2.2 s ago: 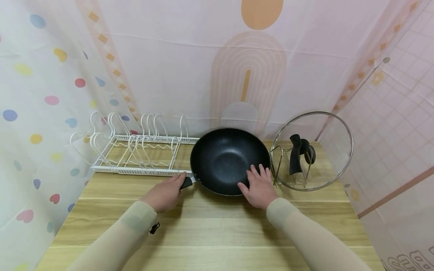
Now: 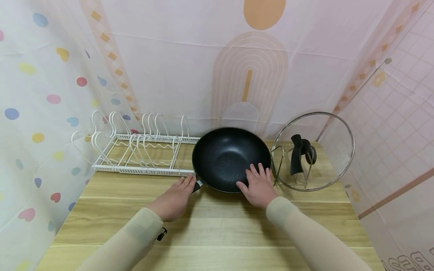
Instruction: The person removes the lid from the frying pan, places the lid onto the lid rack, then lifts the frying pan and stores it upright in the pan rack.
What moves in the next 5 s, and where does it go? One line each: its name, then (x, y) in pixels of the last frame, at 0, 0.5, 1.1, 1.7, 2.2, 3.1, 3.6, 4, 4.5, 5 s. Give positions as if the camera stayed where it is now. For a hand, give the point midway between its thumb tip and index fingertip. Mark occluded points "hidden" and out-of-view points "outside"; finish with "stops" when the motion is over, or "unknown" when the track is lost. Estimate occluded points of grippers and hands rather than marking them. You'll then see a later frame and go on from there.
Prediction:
left hand: (180, 186) (183, 188) (186, 198) (188, 199) (191, 201) (195, 204) (198, 205) (203, 207) (204, 209) (208, 210)

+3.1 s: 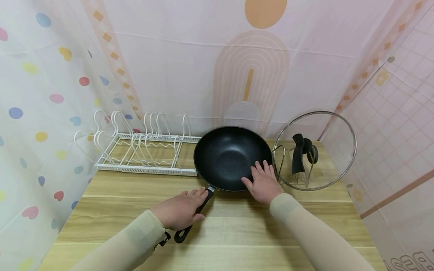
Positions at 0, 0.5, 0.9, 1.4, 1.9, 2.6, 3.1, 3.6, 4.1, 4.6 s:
left hand: (197, 203) (200, 204) (204, 206) (206, 208) (209, 209) (215, 211) unknown

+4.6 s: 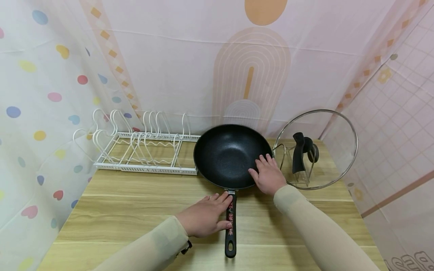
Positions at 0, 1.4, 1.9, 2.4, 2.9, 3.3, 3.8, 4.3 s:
left hand: (223, 210) (219, 201) (218, 197) (221, 195) (223, 197) (224, 198) (226, 196) (227, 194)
right hand: (243, 165) (242, 169) (241, 172) (238, 180) (230, 199) (223, 207) (220, 214) (215, 216)

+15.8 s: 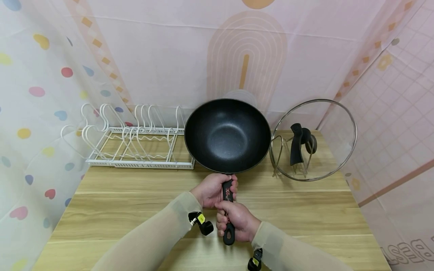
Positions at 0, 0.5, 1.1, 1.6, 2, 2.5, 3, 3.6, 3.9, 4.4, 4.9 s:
black frying pan: (228, 136) (226, 133) (225, 128) (223, 125) (221, 123) (217, 120) (214, 117) (210, 115) (209, 114) (206, 113) (204, 111)
left hand: (223, 178) (222, 176) (221, 172) (220, 169) (218, 168) (217, 167) (215, 165) (213, 163) (212, 163) (210, 162) (208, 162)
right hand: (210, 209) (209, 207) (208, 205) (207, 203) (206, 202) (205, 201) (203, 198) (202, 198) stops

